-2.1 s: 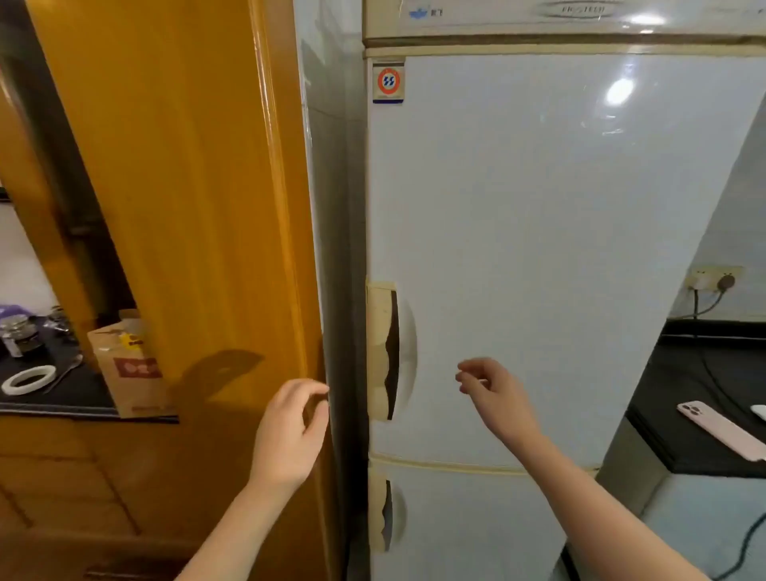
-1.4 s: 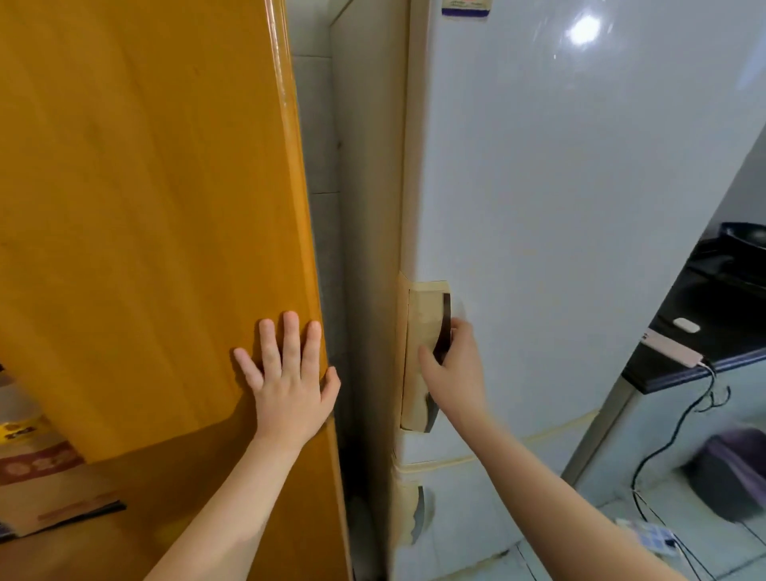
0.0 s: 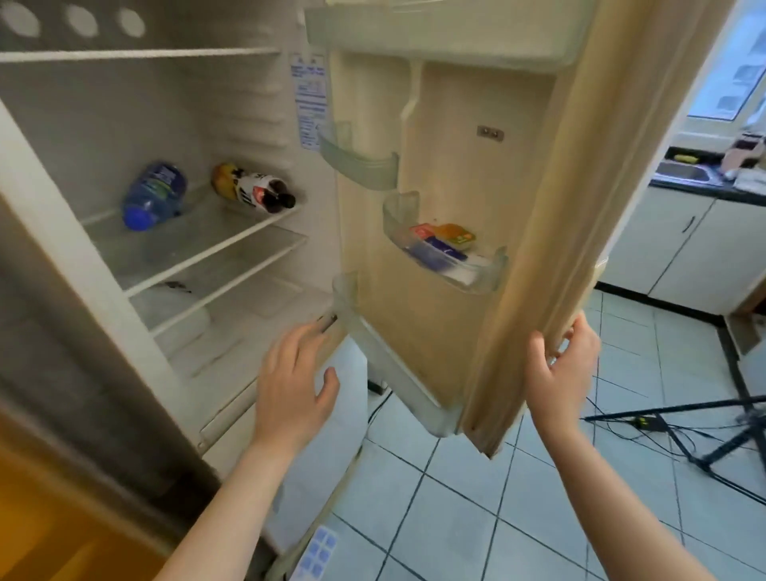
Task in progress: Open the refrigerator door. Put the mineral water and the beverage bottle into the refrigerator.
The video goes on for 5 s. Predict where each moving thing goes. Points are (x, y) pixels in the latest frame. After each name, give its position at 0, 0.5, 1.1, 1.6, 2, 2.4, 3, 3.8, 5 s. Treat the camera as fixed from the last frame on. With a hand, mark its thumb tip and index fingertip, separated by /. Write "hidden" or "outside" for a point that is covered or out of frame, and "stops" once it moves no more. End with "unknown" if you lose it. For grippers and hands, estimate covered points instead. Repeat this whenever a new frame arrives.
white upper refrigerator door: (479, 216) (500, 167) (483, 141) (461, 131) (445, 132) (441, 133) (369, 198) stops
blue water bottle: (156, 195) (156, 195) (156, 195) (156, 195) (156, 195) (156, 195) (156, 195) (153, 200) (184, 152)
iced tea bottle with black cap: (253, 188) (253, 188) (253, 188) (253, 188) (253, 188) (253, 188) (253, 188) (251, 190) (236, 160)
left hand: (328, 366)/(323, 338) (394, 293)/(390, 265) (403, 193)/(366, 168) (407, 194)/(375, 167) (409, 198)/(379, 168) (409, 202)/(382, 166) (290, 214)/(286, 206) (158, 216)/(137, 219) (173, 99)/(164, 89)
right hand: (537, 333)/(551, 317) (510, 256)/(528, 217) (526, 183)/(543, 172) (517, 171)/(531, 155) (504, 165)/(519, 144) (498, 163)/(514, 142) (379, 201)/(374, 186) (272, 208)/(277, 192) (234, 104)/(233, 99)

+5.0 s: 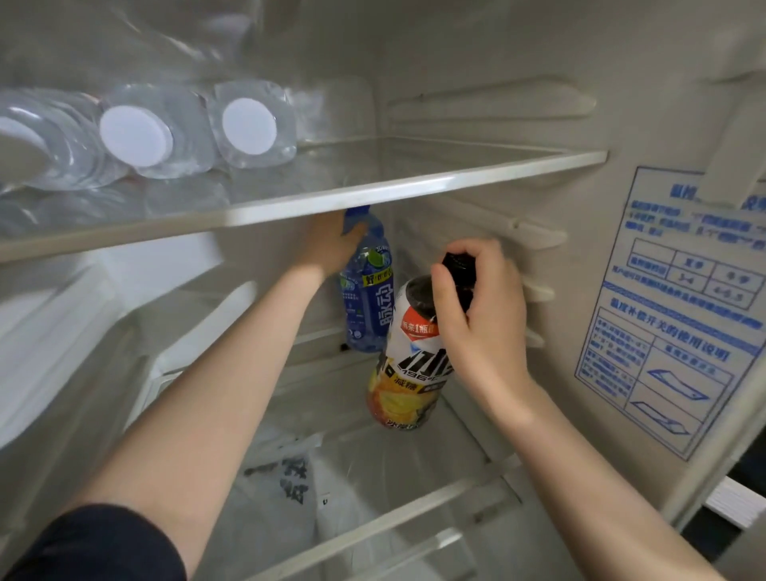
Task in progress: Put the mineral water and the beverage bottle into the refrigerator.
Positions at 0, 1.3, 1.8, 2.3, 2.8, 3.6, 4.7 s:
blue water bottle: (367, 281) (384, 270) (373, 240) stops
iced tea bottle with black cap: (419, 347) (432, 357) (387, 346) (401, 317) (404, 308) (409, 301) outside
left hand: (363, 221)/(361, 203) (377, 260)/(351, 235) (408, 370)/(375, 281) (419, 336)/(371, 286) (415, 359)/(372, 290) (413, 345)/(380, 293) outside
right hand: (440, 266)/(444, 251) (479, 293)/(485, 273) (419, 275)/(411, 236) (453, 411)/(442, 393) (451, 431)/(443, 424) (456, 432)/(446, 436) unknown

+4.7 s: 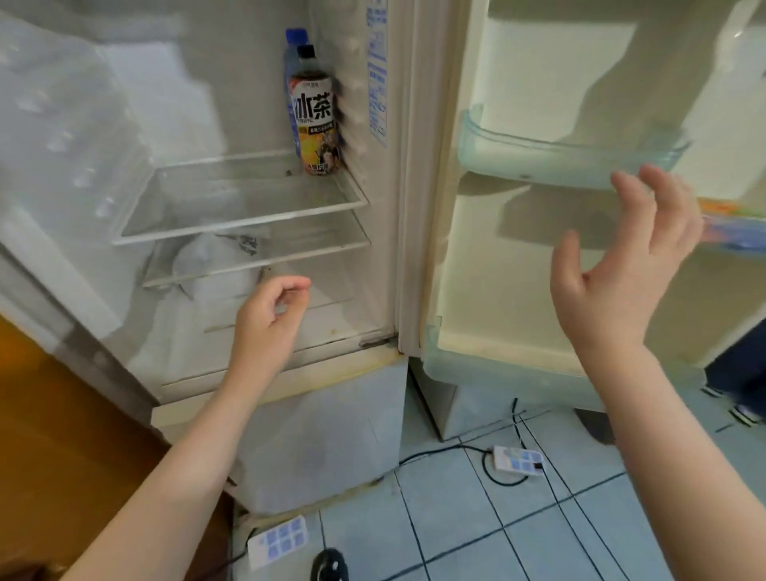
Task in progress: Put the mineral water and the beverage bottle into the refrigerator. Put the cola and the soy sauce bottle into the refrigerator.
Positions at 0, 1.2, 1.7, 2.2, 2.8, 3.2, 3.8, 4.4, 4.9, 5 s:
left hand: (303, 292)/(313, 286) outside unknown

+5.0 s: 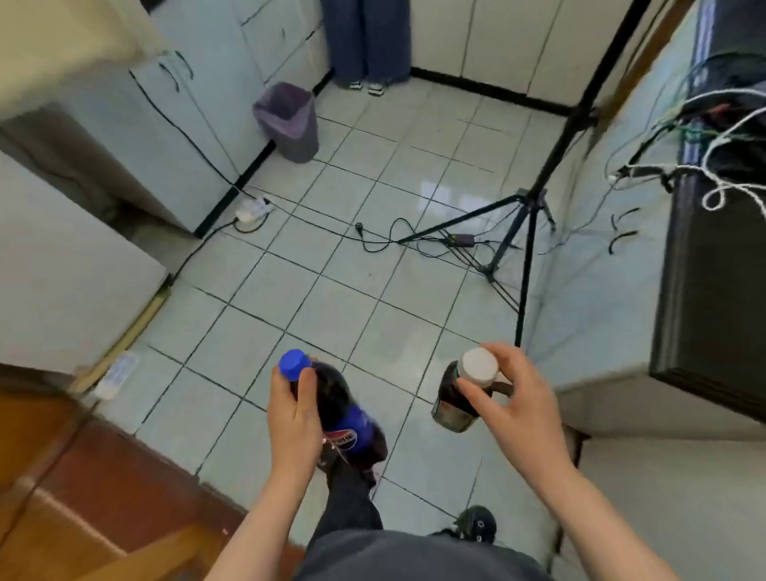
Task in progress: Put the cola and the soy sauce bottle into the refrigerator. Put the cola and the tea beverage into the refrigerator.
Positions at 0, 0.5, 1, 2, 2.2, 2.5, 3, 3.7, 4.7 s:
Pepsi bottle with blue cap: (337, 416) (93, 371) outside outside outside outside outside outside hidden
dark bottle with white cap and green neck label: (463, 392) (204, 294) (6, 230) outside outside outside outside outside hidden
left hand: (306, 365)/(312, 362) outside/(0, 328) outside outside outside outside outside outside (201, 349)/(213, 349)
right hand: (456, 384)/(473, 358) (153, 280)/(142, 249) outside outside outside outside outside outside (213, 480)/(216, 483)

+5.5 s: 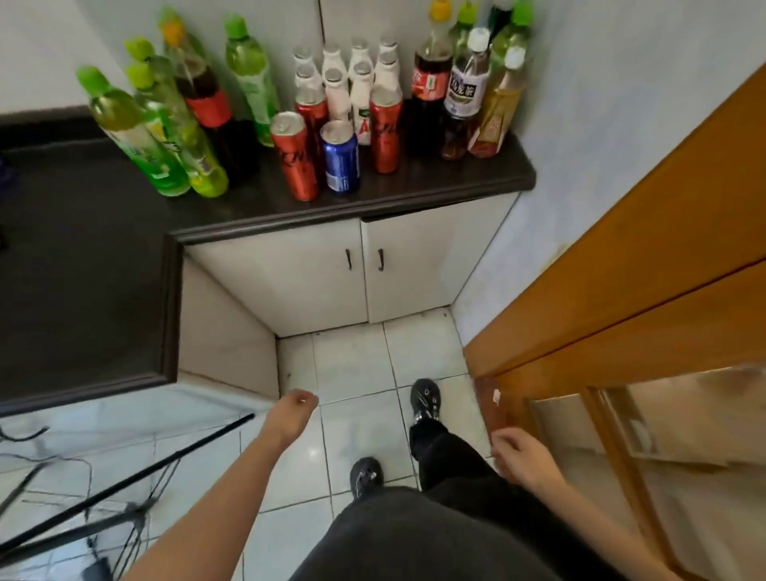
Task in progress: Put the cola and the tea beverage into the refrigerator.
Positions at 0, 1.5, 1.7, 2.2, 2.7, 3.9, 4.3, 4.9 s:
cola bottle with yellow cap: (430, 81) (438, 49) (442, 46) (447, 59) (383, 166) hidden hidden hidden
oolong tea bottle with white cap: (463, 96) (467, 50) (468, 58) (495, 58) (444, 92) outside hidden hidden
left hand: (317, 398)/(317, 407) (453, 19)/(448, 21) (456, 19)/(456, 10) (454, 7)/(448, 19) (359, 125)/(372, 122) unknown
right hand: (494, 442)/(489, 445) (468, 46)/(479, 44) (469, 58)/(477, 62) (508, 42)/(503, 46) (444, 49)/(433, 57) unknown

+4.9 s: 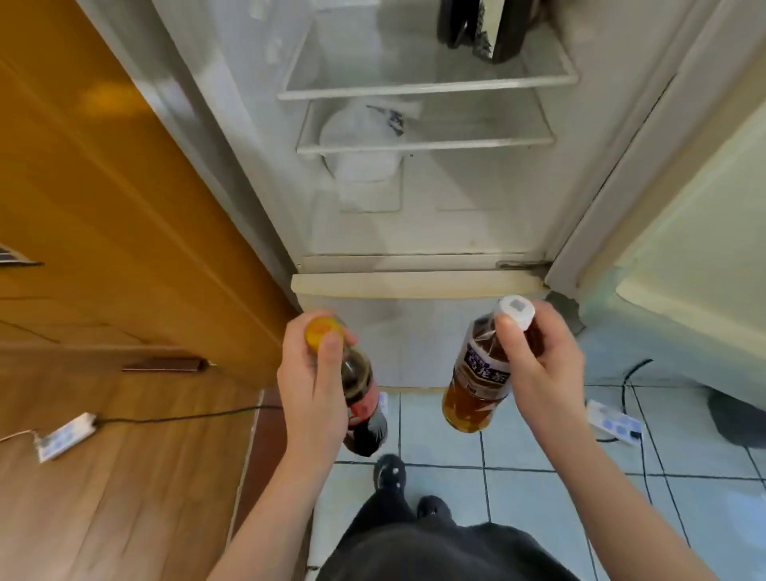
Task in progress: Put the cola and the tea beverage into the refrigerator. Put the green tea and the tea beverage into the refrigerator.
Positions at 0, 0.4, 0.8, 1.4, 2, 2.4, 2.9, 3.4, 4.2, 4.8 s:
cola bottle with yellow cap: (354, 393) (355, 176) outside outside outside outside outside outside hidden hidden
oolong tea bottle with white cap: (483, 368) (452, 165) outside outside outside outside outside outside hidden hidden
left hand: (332, 326)/(346, 313) (338, 92)/(357, 92) outside outside (464, 27)/outside (473, 1)/outside outside (504, 238)/(510, 239) outside outside
right hand: (496, 316)/(493, 312) (481, 95)/(470, 100) outside outside (495, 16)/outside (501, 9)/outside (502, 27)/outside (528, 295)/(535, 283) outside outside

